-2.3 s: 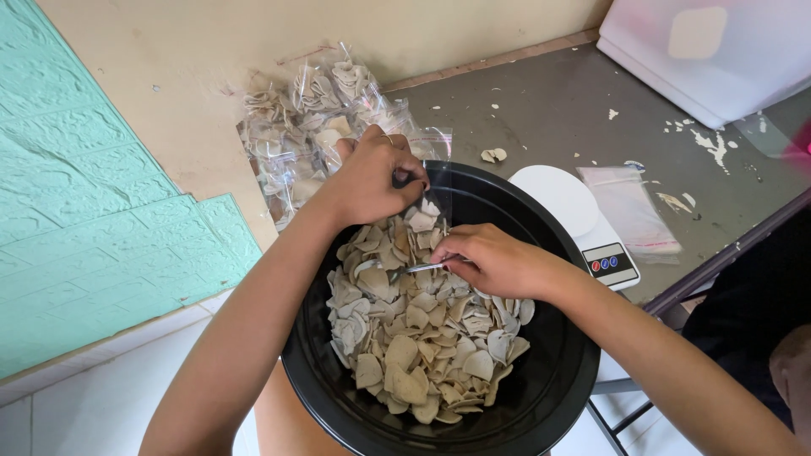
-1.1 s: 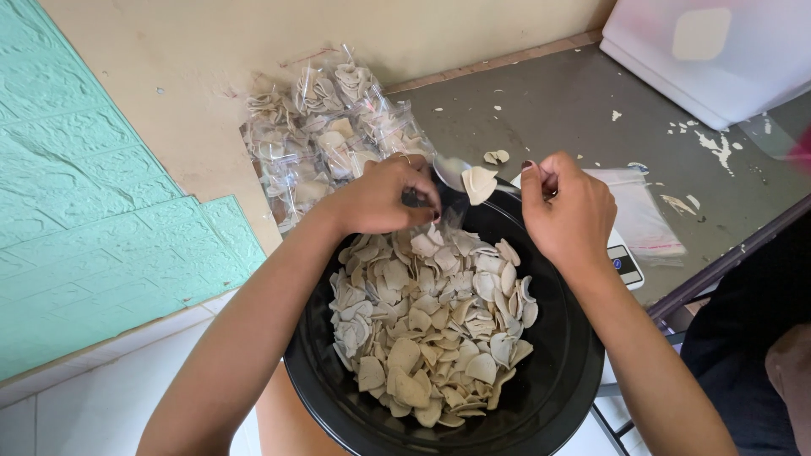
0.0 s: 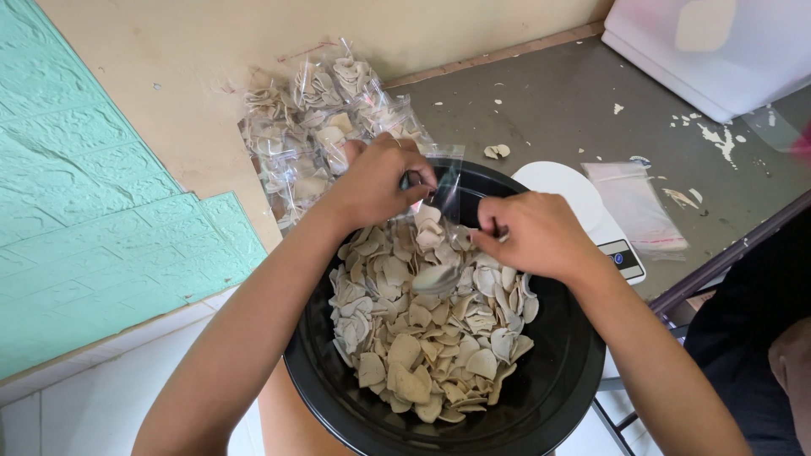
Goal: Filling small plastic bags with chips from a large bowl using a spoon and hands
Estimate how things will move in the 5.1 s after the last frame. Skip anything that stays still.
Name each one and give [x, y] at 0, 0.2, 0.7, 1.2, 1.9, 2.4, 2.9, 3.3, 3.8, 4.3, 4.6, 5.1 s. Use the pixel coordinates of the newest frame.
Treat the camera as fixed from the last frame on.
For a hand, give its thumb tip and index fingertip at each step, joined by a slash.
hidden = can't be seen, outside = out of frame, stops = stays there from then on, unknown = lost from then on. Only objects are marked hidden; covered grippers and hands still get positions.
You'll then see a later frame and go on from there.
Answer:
metal spoon: [464, 258] [463, 275] [464, 253] [466, 253] [480, 232] [477, 220] [472, 238] [469, 230] [480, 226] [491, 204] [491, 186] [516, 146]
small clear plastic bag: [435, 203] [431, 190] [431, 169] [430, 170] [420, 172] [420, 178] [417, 193] [411, 199] [403, 211] [407, 215] [428, 226] [424, 188]
left hand: [426, 194]/[429, 189] [421, 185]/[421, 181] [417, 162]/[417, 161] [420, 156]/[421, 156] [417, 148]/[415, 152] [421, 152]/[418, 156] [427, 166]/[421, 171] [423, 168]/[415, 173] [418, 174]/[413, 180] [426, 190]/[421, 191] [442, 206]/[443, 204] [425, 170]/[425, 168]
right hand: [476, 237]/[496, 234] [472, 264]/[488, 254] [477, 256]/[499, 247] [475, 254]/[499, 252] [494, 231]/[524, 226] [495, 216]/[508, 205] [483, 239]/[500, 234] [482, 230]/[503, 227] [498, 205]/[523, 219] [519, 183]/[545, 203] [507, 188]/[535, 187] [538, 163]/[560, 165]

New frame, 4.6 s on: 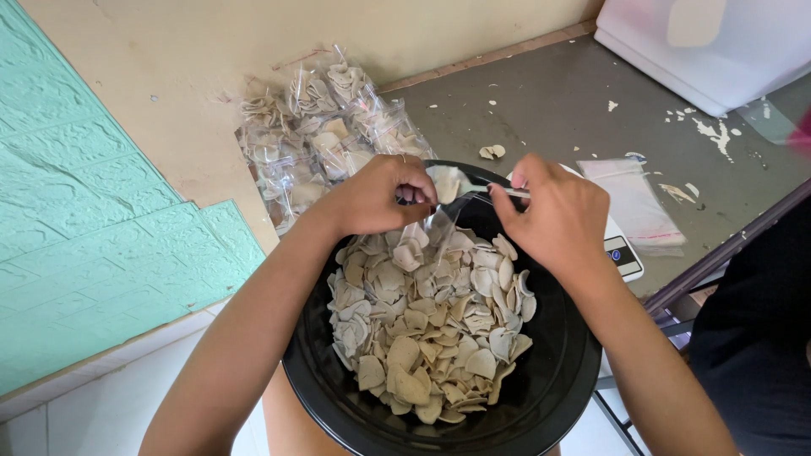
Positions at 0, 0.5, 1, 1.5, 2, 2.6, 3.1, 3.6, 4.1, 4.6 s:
metal spoon: [482, 189] [505, 149] [477, 208] [464, 236] [461, 227] [457, 216] [482, 195] [477, 175] [492, 148] [468, 202]
small clear plastic bag: [421, 231] [415, 193] [407, 183] [410, 190] [412, 192] [397, 203] [393, 213] [417, 224] [419, 205] [410, 182]
left hand: [433, 210]/[435, 209] [416, 175]/[415, 174] [406, 164]/[404, 167] [412, 169]/[407, 172] [412, 173]/[408, 175] [400, 170]/[400, 173] [413, 191]/[408, 193] [430, 206]/[431, 205] [425, 186]/[425, 182] [413, 171]/[414, 168]
right hand: [498, 191]/[525, 189] [527, 165]/[549, 167] [498, 201]/[505, 207] [479, 235]/[488, 232] [476, 229]/[486, 228] [478, 210]/[491, 216] [517, 172]/[539, 197] [495, 181]/[517, 181] [516, 162]/[539, 168] [492, 204]/[505, 200]

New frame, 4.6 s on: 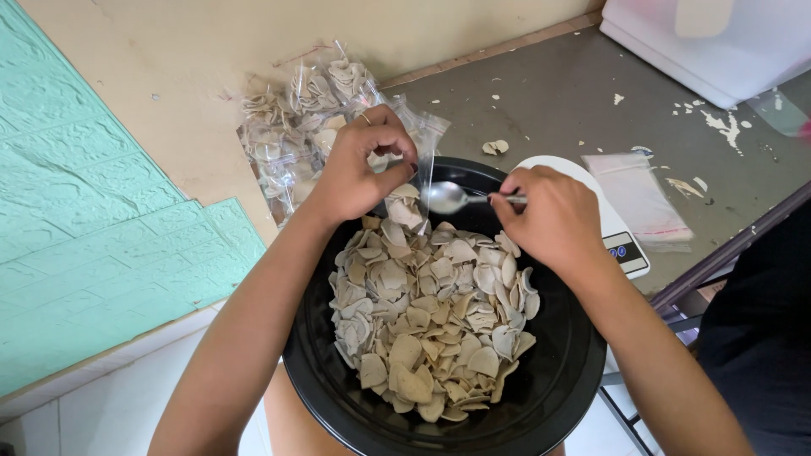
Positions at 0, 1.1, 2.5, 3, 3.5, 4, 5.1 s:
metal spoon: [471, 199] [444, 238] [478, 160] [489, 211] [468, 243] [448, 233] [441, 248]
small clear plastic bag: [412, 180] [411, 182] [434, 209] [432, 204] [431, 195] [425, 195] [428, 185]
left hand: [415, 168]/[415, 165] [417, 170]/[414, 167] [443, 198]/[443, 194] [438, 188]/[437, 183] [436, 179]/[432, 177] stops
right hand: [496, 201]/[509, 197] [462, 234]/[464, 240] [504, 167]/[519, 163] [532, 162]/[549, 198] [485, 228]/[507, 225] [483, 222]/[482, 222] [467, 245]/[461, 241]

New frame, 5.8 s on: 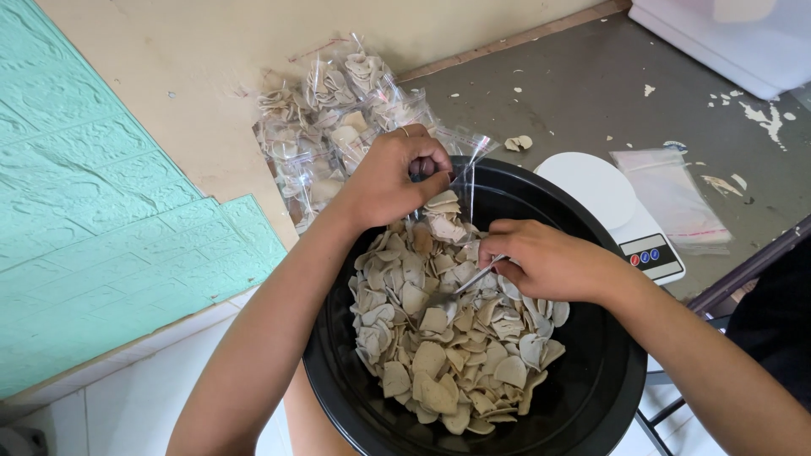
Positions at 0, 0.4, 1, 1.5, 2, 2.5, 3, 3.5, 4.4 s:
metal spoon: [471, 280] [471, 289] [500, 239] [519, 171] [518, 174] [507, 274] [491, 260] [479, 245] [492, 237]
small clear plastic bag: [451, 194] [451, 195] [441, 213] [444, 223] [444, 219] [443, 208] [446, 194] [445, 181] [446, 178]
left hand: [453, 177]/[447, 175] [452, 178]/[447, 178] [451, 195]/[444, 198] [459, 215]/[459, 213] [460, 204]/[463, 199] [448, 180]/[450, 176] [449, 169]/[448, 164] [449, 160]/[451, 156] [447, 158]/[450, 155]
right hand: [496, 266]/[491, 269] [500, 270]/[494, 277] [525, 192]/[542, 203] [559, 169]/[587, 157] [560, 162]/[590, 165] [525, 237]/[551, 238] [506, 258]/[517, 239] [507, 245]/[513, 236] [510, 233]/[509, 233]

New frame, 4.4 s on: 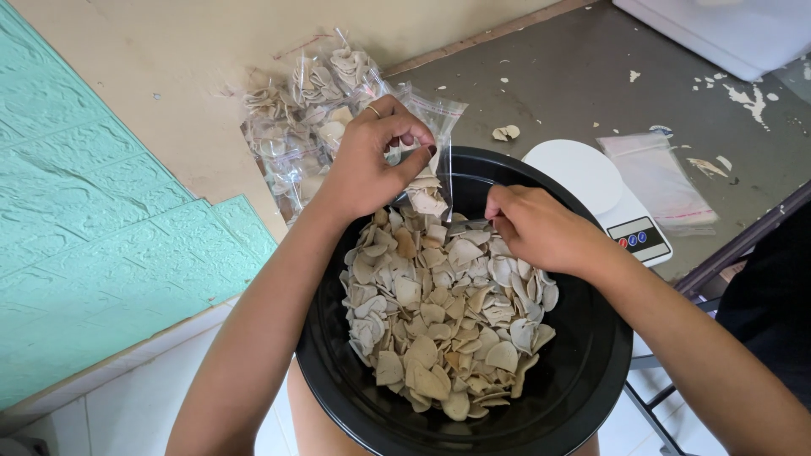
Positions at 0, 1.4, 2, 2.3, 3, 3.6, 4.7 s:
metal spoon: [479, 225] [511, 195] [497, 148] [512, 180] [460, 223] [459, 243] [478, 247]
small clear plastic bag: [430, 167] [418, 216] [432, 210] [428, 197] [427, 186] [423, 189] [428, 198]
left hand: [430, 148]/[433, 144] [440, 201]/[447, 196] [449, 197]/[459, 193] [441, 172]/[447, 166] [438, 164]/[443, 160] [436, 165]/[441, 161] [441, 183]/[447, 175]
right hand: [497, 221]/[496, 221] [553, 153]/[571, 172] [530, 161]/[557, 148] [544, 152]/[574, 165] [484, 221]/[491, 215] [484, 238]/[491, 237] [489, 211]/[512, 220]

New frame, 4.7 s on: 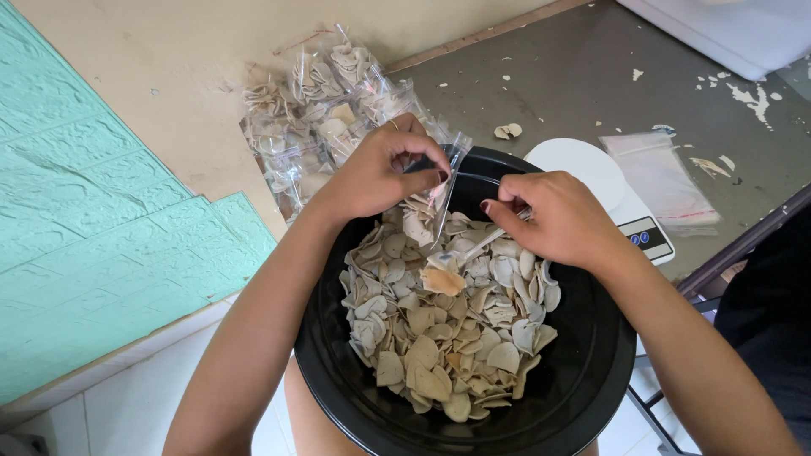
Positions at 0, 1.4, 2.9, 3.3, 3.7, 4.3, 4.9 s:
metal spoon: [479, 246] [502, 143] [443, 268] [440, 253] [456, 238] [522, 176] [486, 185]
small clear plastic bag: [428, 196] [440, 210] [432, 153] [429, 155] [426, 168] [426, 219] [452, 215]
left hand: [442, 181]/[448, 173] [452, 202]/[461, 197] [442, 147]/[452, 139] [441, 147]/[449, 142] [440, 156]/[442, 151] [444, 209]/[452, 202] [465, 213]/[476, 209]
right hand: [490, 210]/[513, 218] [543, 150]/[564, 148] [469, 262]/[482, 257] [462, 247]/[461, 245] [477, 220]/[488, 220] [566, 138]/[587, 158] [518, 160]/[520, 178]

